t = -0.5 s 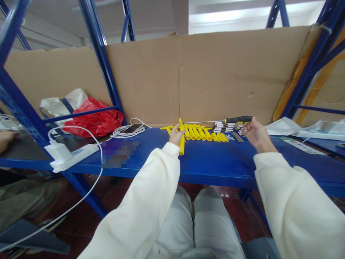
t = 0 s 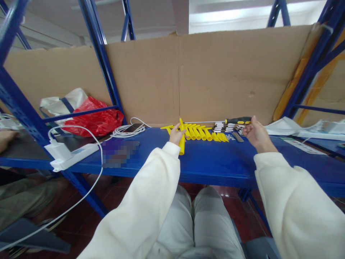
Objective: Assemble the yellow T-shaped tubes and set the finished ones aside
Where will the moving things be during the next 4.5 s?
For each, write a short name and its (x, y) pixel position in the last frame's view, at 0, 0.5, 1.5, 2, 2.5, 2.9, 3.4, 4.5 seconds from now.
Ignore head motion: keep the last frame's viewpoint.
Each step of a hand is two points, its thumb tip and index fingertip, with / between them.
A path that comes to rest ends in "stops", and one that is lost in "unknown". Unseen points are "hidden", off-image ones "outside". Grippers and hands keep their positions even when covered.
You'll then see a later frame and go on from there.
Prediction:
black and yellow screwdriver: (228, 121) (228, 122) (233, 130) (226, 139) stops
yellow T-shaped tube: (182, 136) (183, 136) (184, 140) (186, 141) (188, 143) (187, 143) (188, 142) (191, 138)
left hand: (188, 127)/(180, 121) (188, 128)/(180, 121) (190, 139)/(188, 131) (189, 140)/(188, 131) (192, 142)/(191, 131) (189, 140)/(190, 132) (189, 139)/(188, 136) (193, 135)/(191, 135)
right hand: (248, 110)/(252, 123) (246, 113)/(250, 121) (246, 123)/(250, 125) (235, 133)/(237, 137) (233, 133)/(236, 140) stops

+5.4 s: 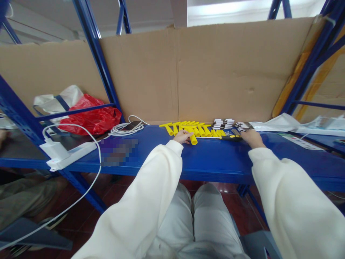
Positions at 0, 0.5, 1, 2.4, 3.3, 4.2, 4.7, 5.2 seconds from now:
yellow T-shaped tube: (192, 135) (191, 134) (192, 135) (186, 130) (187, 129) (205, 136) (209, 139) (207, 138)
black and white packaging card: (243, 126) (242, 126) (246, 116) (204, 120) (197, 132) (199, 124) (201, 122) (198, 123)
left hand: (194, 134)/(189, 132) (186, 133)/(186, 131) (185, 130)/(185, 129) (186, 125)/(185, 124) (188, 120)/(183, 123) (191, 125)/(193, 123) (190, 120)/(196, 122) (195, 125)/(193, 124)
right hand: (238, 132)/(239, 134) (240, 131)/(239, 126) (246, 121)/(248, 114) (208, 120)/(214, 123) (201, 130)/(209, 132) (202, 125)/(212, 128) (204, 123)/(215, 127) (202, 129)/(207, 124)

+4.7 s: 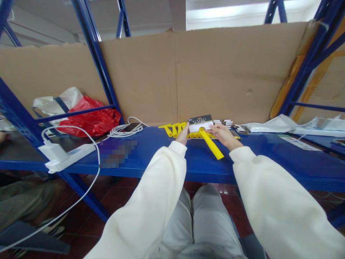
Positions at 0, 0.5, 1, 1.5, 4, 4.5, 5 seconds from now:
yellow T-shaped tube: (208, 140) (206, 139) (201, 139) (201, 142) (294, 132) (286, 135) (290, 136)
black and white packaging card: (201, 124) (197, 124) (192, 127) (193, 130) (285, 125) (279, 127) (279, 127)
left hand: (189, 122)/(195, 124) (194, 126)/(192, 125) (187, 128)/(184, 123) (189, 129)/(184, 120) (199, 139)/(205, 135) (200, 140)/(204, 136) (200, 141)/(205, 140)
right hand: (204, 124)/(214, 128) (201, 131)/(206, 125) (201, 131)/(205, 130) (199, 141)/(197, 133) (288, 135)/(282, 132) (281, 134)/(275, 132) unknown

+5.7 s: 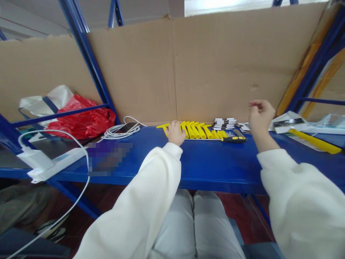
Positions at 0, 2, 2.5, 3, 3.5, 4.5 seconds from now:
yellow T-shaped tube: (166, 130) (165, 120) (209, 124) (210, 125) (205, 125) (185, 139)
left hand: (182, 131)/(184, 125) (165, 119)/(164, 113) (198, 131)/(201, 126) (196, 129)/(200, 125) (201, 133)/(202, 129) (194, 136)/(193, 134)
right hand: (250, 110)/(244, 106) (230, 129)/(226, 128) (219, 123)/(217, 124) (218, 123)/(223, 130) (211, 122)/(220, 129) (230, 135)/(229, 137)

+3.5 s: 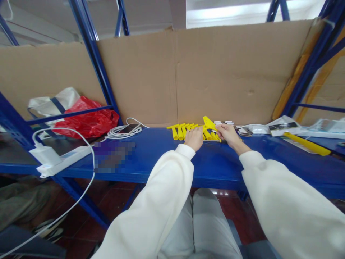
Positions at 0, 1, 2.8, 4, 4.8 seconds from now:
yellow T-shaped tube: (204, 127) (185, 140) stops
flat metal blade: hidden hidden (237, 136) (201, 132) (206, 133)
left hand: (200, 134)/(202, 130) (194, 137)/(193, 136) (195, 137)/(194, 137) (196, 137)/(195, 133) (199, 139)/(205, 134)
right hand: (210, 124)/(218, 131) (228, 137)/(227, 139) (233, 138)/(241, 136) (199, 140)/(209, 139) (200, 140)/(210, 139)

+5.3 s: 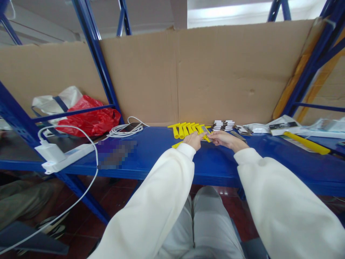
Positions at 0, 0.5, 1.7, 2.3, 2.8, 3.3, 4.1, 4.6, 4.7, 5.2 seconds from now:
flat metal blade: (207, 132) (209, 134) (212, 139) (209, 135) stops
small yellow plastic strip: hidden hidden hidden hidden hidden hidden (221, 135) (221, 135) (221, 135) (225, 127)
left hand: (199, 139)/(206, 133) (202, 138)/(207, 133) (201, 141)/(212, 138) (201, 138)/(207, 135) stops
right hand: (200, 136)/(210, 137) (206, 135)/(208, 133) (203, 130)/(212, 133) (223, 136)/(225, 135) (218, 135)/(227, 132) (225, 136)/(227, 135) (223, 137)/(225, 136) (223, 137)/(225, 137) (224, 137)/(225, 137) (231, 127)/(230, 127)

